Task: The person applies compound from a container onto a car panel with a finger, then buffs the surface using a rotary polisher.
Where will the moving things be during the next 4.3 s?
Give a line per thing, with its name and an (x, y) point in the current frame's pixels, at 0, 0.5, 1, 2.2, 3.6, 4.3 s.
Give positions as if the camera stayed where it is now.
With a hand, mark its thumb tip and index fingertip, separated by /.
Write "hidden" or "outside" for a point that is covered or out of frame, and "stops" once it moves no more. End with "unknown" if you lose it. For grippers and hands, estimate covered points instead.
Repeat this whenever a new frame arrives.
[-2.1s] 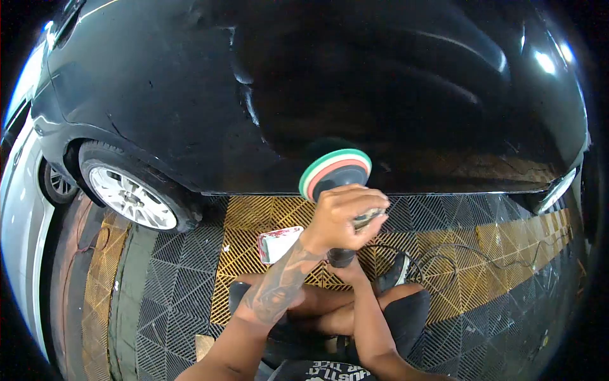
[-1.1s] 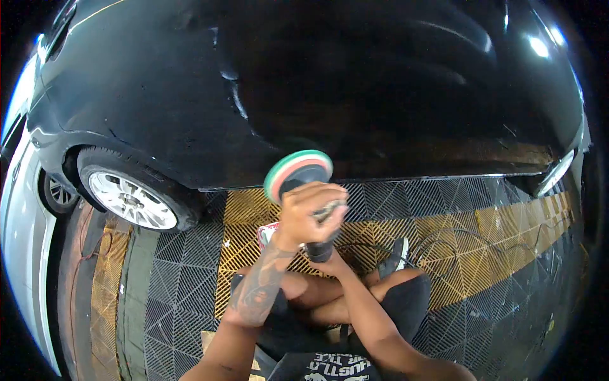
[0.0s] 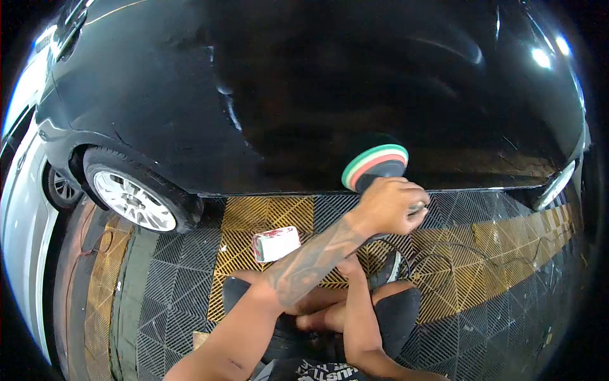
rotary polisher with green pad: (381, 189) (263, 204) (329, 188) (283, 165) (393, 139) (454, 154)
left hand: (423, 213)/(424, 202) (251, 200)/(251, 187) (355, 183)/(360, 169) (249, 144)/(256, 122) (446, 101)/(452, 89) (513, 132)/(512, 114)
right hand: (324, 255)/(328, 241) (291, 247)/(295, 235) (321, 250)/(329, 235) (314, 230)/(334, 197) (356, 221)/(371, 200) (390, 219)/(397, 212)

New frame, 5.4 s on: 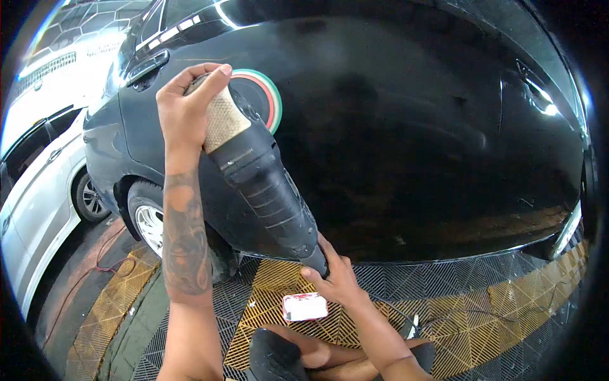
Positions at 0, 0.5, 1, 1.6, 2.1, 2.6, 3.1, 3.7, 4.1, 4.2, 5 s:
rotary polisher with green pad: (252, 162) (295, 150) (391, 157) (365, 151) (274, 132) (358, 120) (426, 122) (266, 102) (274, 96) (287, 91) (309, 82)
left hand: (226, 69)/(224, 70) (293, 41)/(284, 43) (435, 66)/(407, 54) (396, 48)/(371, 40) (253, 21)/(249, 25) (370, 4)/(348, 6) (461, 20)/(443, 15) outside outside outside outside
right hand: (302, 271)/(317, 230) (324, 271)/(344, 231) (368, 279)/(379, 251) (359, 275)/(371, 248) (320, 264)/(334, 216) (363, 268)/(386, 221) (403, 263)/(407, 236) (310, 246)/(333, 194) (310, 247)/(335, 193) (318, 247)/(346, 193) (338, 243)/(365, 189)

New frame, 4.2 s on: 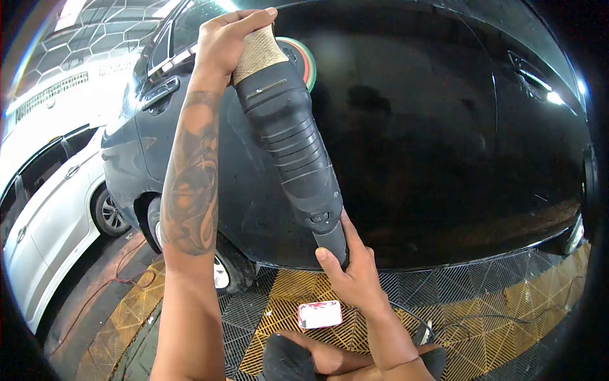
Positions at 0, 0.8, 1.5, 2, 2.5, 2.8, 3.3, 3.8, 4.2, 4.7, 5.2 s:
rotary polisher with green pad: (281, 116) (298, 107) (247, 123) (274, 117) (268, 112) (230, 123) (293, 105) (300, 102) (255, 113) (271, 113) (376, 109)
left hand: (269, 14)/(268, 21) (284, 3)/(281, 8) (220, 26)/(223, 29) (255, 11)/(255, 19) (245, 9)/(246, 16) (207, 34)/(208, 37) (279, 2)/(278, 7) (283, 4)/(277, 3) (229, 15)/(232, 21) (246, 10)/(247, 18) outside/(354, 2)
right hand: (318, 252)/(343, 202) (333, 248)/(359, 198) (293, 241)/(316, 193) (316, 246)/(340, 196) (311, 241)/(334, 190) (281, 239)/(298, 195) (327, 242)/(350, 190) (334, 241)/(358, 189) (299, 237)/(322, 187) (313, 243)/(335, 193) (390, 257)/(409, 207)

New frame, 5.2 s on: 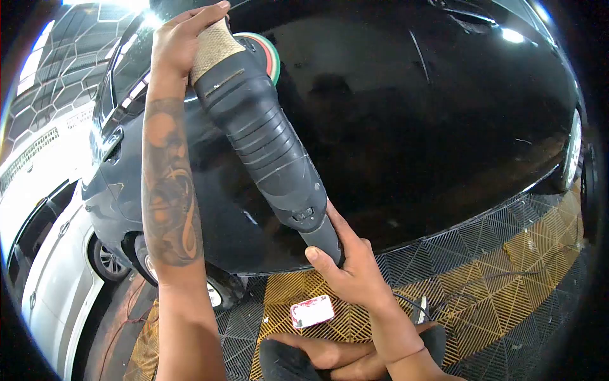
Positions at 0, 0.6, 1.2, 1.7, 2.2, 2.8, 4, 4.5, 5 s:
rotary polisher with green pad: (247, 114) (225, 131) (171, 181) (215, 163) (305, 135) (305, 151) (337, 172) (357, 165) (397, 150)
left hand: (219, 8)/(221, 15) (189, 31)/(193, 34) (131, 106)/(137, 106) (172, 70)/(176, 72) (289, 14)/(278, 26) (289, 52)/(277, 49) unknown
right hand: (308, 254)/(327, 197) (290, 255)/(305, 201) (235, 271)/(247, 219) (281, 267)/(293, 223) (343, 260)/(354, 233) (334, 268)/(346, 256) (344, 281)/(354, 271) (342, 277)/(358, 263) (364, 279)/(379, 261)

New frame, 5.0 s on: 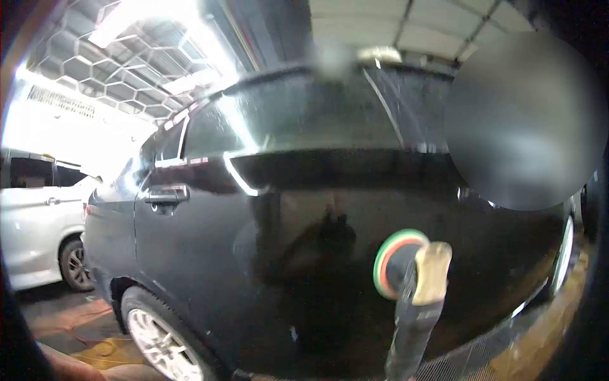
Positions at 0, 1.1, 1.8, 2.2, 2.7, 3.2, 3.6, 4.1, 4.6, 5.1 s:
rotary polisher with green pad: (419, 295) (301, 314) (303, 331) (361, 332) (428, 318) (420, 324) (369, 328) (303, 337) (330, 354) (386, 353)
left hand: outside/(246, 354) (302, 273)/(303, 258) (306, 294)/(305, 281) (375, 294)/(373, 277) (457, 281)/(455, 272) (452, 288)/(448, 276) (391, 299)/(389, 288) (304, 309)/(304, 296) (338, 338)/(338, 329) (410, 342)/(409, 333)
right hand: outside/(385, 380) outside/(326, 368) outside/(335, 373) outside outside outside/(394, 374) outside outside outside outside

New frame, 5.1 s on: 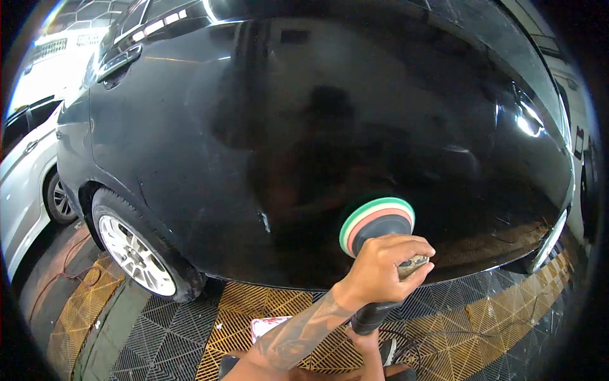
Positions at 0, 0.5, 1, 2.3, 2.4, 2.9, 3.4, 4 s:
rotary polisher with green pad: (383, 267) (303, 269) (264, 272) (301, 271) (286, 273) (269, 281) (362, 278) (263, 267)
left hand: (426, 266)/(428, 252) (309, 268)/(310, 252) (248, 268)/(247, 254) (306, 278)/(306, 262) (281, 273)/(280, 256) (265, 277)/(264, 263) (399, 286)/(403, 274) (258, 255)/(256, 240)
right hand: (345, 329)/(353, 321) (302, 327)/(313, 318) (291, 325)/(305, 314) (303, 333)/(315, 314) (298, 329)/(310, 316) (296, 332)/(302, 317) (331, 334)/(338, 326) (283, 327)/(293, 312)

